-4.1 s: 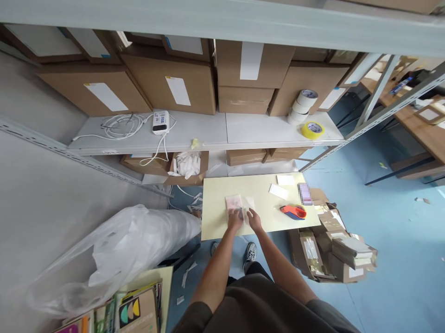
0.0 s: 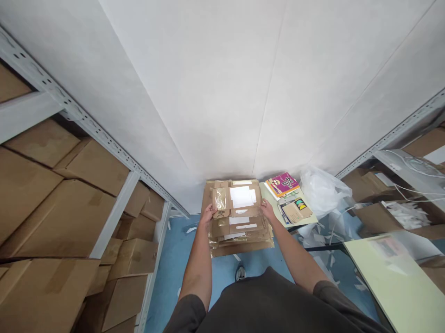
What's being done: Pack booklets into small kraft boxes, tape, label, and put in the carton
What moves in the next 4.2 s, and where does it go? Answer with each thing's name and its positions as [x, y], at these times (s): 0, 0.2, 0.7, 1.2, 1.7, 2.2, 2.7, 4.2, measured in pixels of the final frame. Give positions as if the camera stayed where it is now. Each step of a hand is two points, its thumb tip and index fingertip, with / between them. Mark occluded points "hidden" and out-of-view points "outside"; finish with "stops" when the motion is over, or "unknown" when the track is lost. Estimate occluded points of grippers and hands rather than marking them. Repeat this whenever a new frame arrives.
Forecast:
small kraft box: [236, 201] [235, 198] [301, 203] [427, 259] [431, 267] [407, 271] [422, 278] [438, 289]
left hand: [218, 209]/[216, 205] [215, 206]/[213, 200] [276, 202]/[270, 189] [389, 234]/[379, 219] [400, 238]/[395, 229] [385, 245]/[386, 241] [404, 257]/[402, 250] [405, 256]/[410, 259]
right hand: [258, 206]/[257, 199] [261, 205]/[258, 198] [329, 223]/[327, 213] outside outside [438, 313]/[436, 313] unknown

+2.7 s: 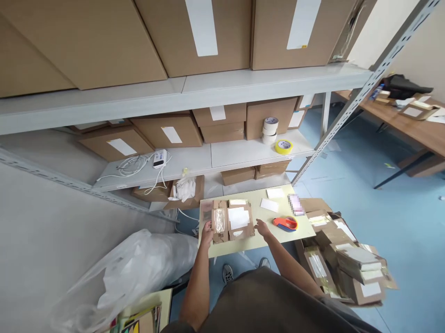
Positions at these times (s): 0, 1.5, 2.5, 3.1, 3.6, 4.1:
small kraft box: [232, 220] [237, 216] [242, 223] stops
left hand: [217, 228]/[214, 221] [217, 224]/[220, 221] [226, 216]/[227, 208] [226, 208]/[226, 208] [228, 215]/[228, 210] unknown

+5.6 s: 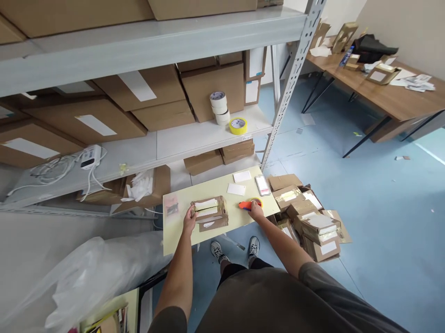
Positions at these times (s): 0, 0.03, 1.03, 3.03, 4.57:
orange and blue tape dispenser: [250, 204] [250, 204] [207, 209] [218, 204] [241, 199]
right hand: [249, 212]/[250, 204] [249, 212]/[250, 205] [211, 214]/[214, 212] [217, 204]/[223, 203] [237, 200]/[242, 196]

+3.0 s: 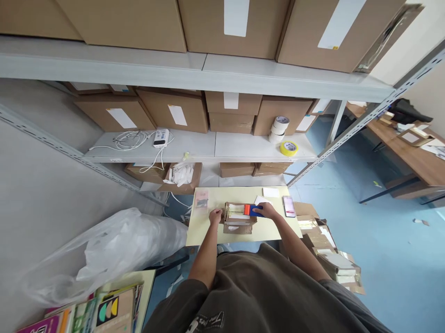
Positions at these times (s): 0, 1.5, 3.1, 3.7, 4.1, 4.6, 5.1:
small kraft box: [238, 218] [241, 216] [240, 209] [239, 207] [240, 200] stops
orange and blue tape dispenser: [254, 210] [273, 212] [278, 224] stops
left hand: [223, 210]/[224, 211] [228, 206]/[227, 208] [222, 197]/[222, 197] [231, 210]/[227, 203] [232, 211]/[228, 205] [232, 207]/[232, 199] [234, 211]/[235, 210]
right hand: [253, 209]/[257, 210] [270, 211]/[274, 210] [262, 202]/[257, 203] unknown

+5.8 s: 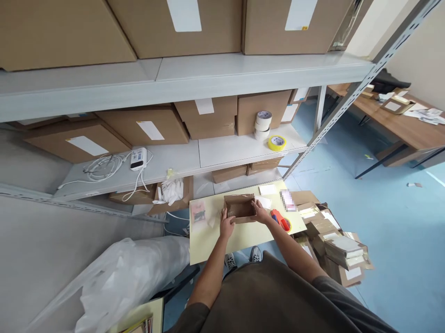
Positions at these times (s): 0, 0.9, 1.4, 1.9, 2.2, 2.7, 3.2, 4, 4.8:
pink booklet in clear plastic wrap: [199, 214] [199, 214] [202, 214] [207, 212] [207, 215] [204, 204] [238, 195] [235, 207] [235, 207]
small kraft box: [241, 208] [240, 208] [241, 210] [241, 210] [241, 210] [241, 210] [241, 210] [241, 209] [232, 211]
left hand: [233, 223]/[236, 217] [225, 217]/[225, 208] [199, 222]/[197, 213] [195, 220]/[195, 215] [193, 223]/[193, 216] [194, 219]/[191, 211] unknown
right hand: [251, 218]/[251, 201] [244, 211]/[248, 197] [205, 219]/[208, 206] [204, 222]/[207, 214] [202, 222]/[202, 216] [206, 215]/[203, 209] [252, 201]/[248, 196] [253, 201]/[247, 193] [243, 214]/[244, 205]

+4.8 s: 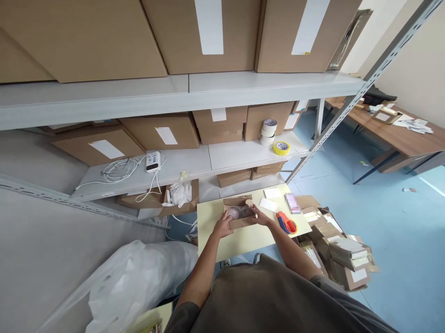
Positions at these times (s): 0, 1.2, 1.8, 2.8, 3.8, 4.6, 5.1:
orange and blue tape dispenser: [286, 222] [286, 222] [286, 222] [285, 220] [251, 213] [255, 205] [257, 209]
left hand: [233, 233]/[234, 217] [225, 217]/[227, 205] [227, 216]/[226, 207] [236, 216]/[229, 208] [232, 211]/[233, 207] [253, 205]/[252, 207] [249, 205]/[248, 207]
right hand: [251, 215]/[252, 207] [248, 218]/[251, 203] [250, 215]/[250, 205] [283, 226]/[283, 224] [251, 217]/[252, 214] [255, 212]/[255, 208] [259, 215]/[257, 207]

